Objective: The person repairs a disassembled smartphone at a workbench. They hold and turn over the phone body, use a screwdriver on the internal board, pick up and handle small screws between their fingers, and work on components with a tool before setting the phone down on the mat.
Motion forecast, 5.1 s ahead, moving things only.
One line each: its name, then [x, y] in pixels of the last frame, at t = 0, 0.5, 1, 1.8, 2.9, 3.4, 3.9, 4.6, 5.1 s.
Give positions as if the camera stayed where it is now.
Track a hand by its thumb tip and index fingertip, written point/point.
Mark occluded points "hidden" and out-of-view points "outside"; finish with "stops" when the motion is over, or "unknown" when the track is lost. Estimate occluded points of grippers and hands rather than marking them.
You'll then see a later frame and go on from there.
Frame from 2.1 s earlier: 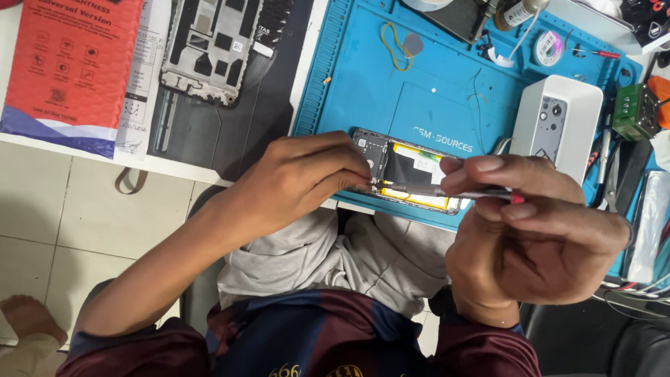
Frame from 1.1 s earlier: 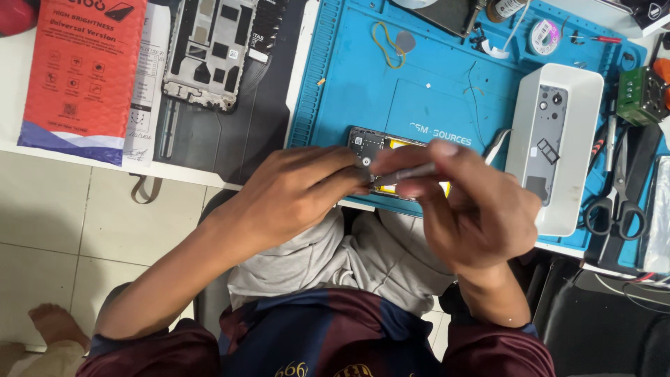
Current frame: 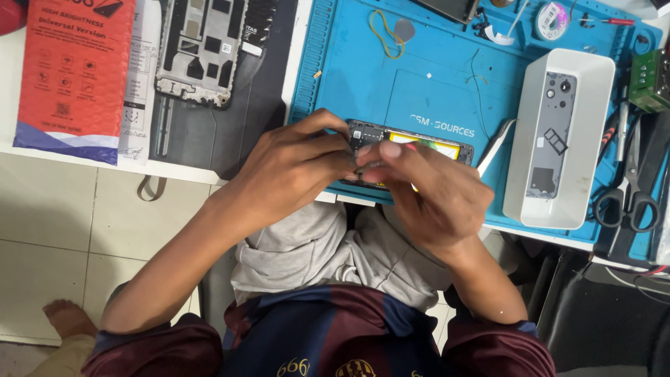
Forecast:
precision screwdriver with red cap: [385, 160] [369, 154] [369, 153] [359, 163] [342, 172] [341, 195] [515, 299] [611, 272] [541, 183]
left hand: [348, 173]/[347, 169] [323, 166]/[338, 159] [330, 156]/[340, 148] [326, 154]/[338, 146] [318, 146]/[328, 135] [466, 115]/[475, 103] [525, 195]/[532, 201] [523, 187]/[532, 172] [410, 144]/[424, 140]
right hand: [379, 157]/[392, 140] [367, 154]/[372, 132] [355, 160]/[366, 139] [349, 178]/[355, 154] [336, 192]/[335, 169] [324, 202]/[336, 198] [492, 324]/[536, 329] [598, 269]/outside [550, 173]/[614, 179]

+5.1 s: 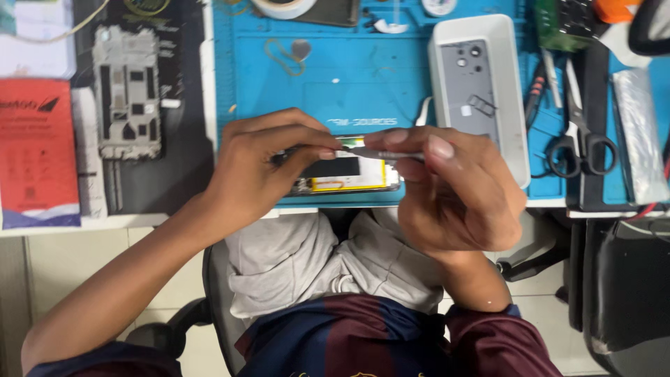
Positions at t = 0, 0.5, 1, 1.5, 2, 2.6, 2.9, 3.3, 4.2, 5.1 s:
precision screwdriver with red cap: [396, 155] [361, 164] [343, 165] [296, 163] [297, 172] [288, 186] [279, 204] [264, 194] [238, 223] [251, 235]
left hand: [322, 148]/[331, 140] [292, 164]/[289, 157] [297, 170]/[292, 162] [290, 182]/[286, 178] [271, 178]/[276, 161] [251, 155]/[251, 143] [274, 104]/[277, 97] [438, 124]/[450, 108] [458, 170]/[472, 168] [468, 180]/[464, 174]
right hand: [415, 142]/[438, 135] [392, 153]/[407, 141] [363, 166]/[381, 146] [294, 171]/[290, 147] [294, 191]/[285, 168] [284, 201]/[273, 178] [256, 221]/[234, 205] [242, 206]/[233, 197] [237, 230]/[220, 235] [248, 230]/[228, 245]

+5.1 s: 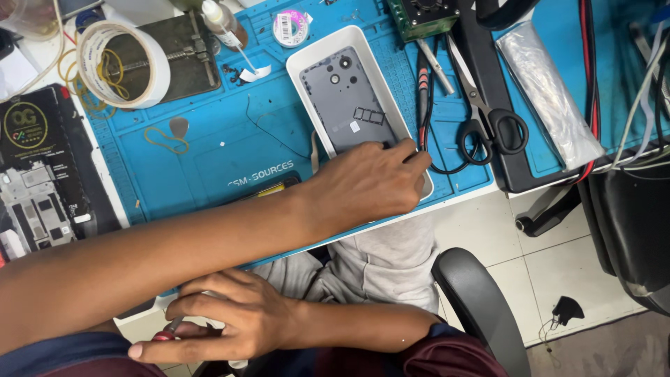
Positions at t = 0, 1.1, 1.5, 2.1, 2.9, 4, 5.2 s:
precision screwdriver with red cap: [170, 330] [173, 334] [172, 335] [173, 325] [192, 295] [188, 263] [188, 265]
left hand: [397, 188]/[390, 184] [390, 198]/[385, 181] [375, 190]/[376, 185] [381, 187]/[375, 186] [129, 228]/[110, 224] [213, 262]/[179, 249] [225, 269]/[199, 256]
right hand: [174, 321]/[134, 358] [180, 321]/[139, 366] [176, 323]/[136, 363] [175, 327]/[141, 347] [195, 304]/[157, 315] [219, 234]/[159, 253] [205, 251]/[161, 268]

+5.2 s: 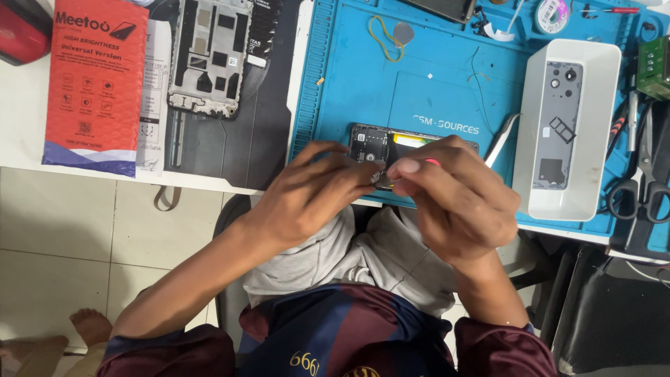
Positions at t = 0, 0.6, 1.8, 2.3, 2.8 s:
precision screwdriver with red cap: [408, 171] [421, 189] [399, 197] [395, 184] [397, 182]
left hand: [369, 192]/[373, 167] [371, 195]/[375, 160] [353, 157]/[354, 123] [350, 154]/[353, 124] [348, 153]/[353, 126]
right hand: [406, 166]/[413, 159] [408, 188]/[414, 178] [387, 202]/[387, 188] [390, 197]/[397, 176] [393, 192]/[391, 178]

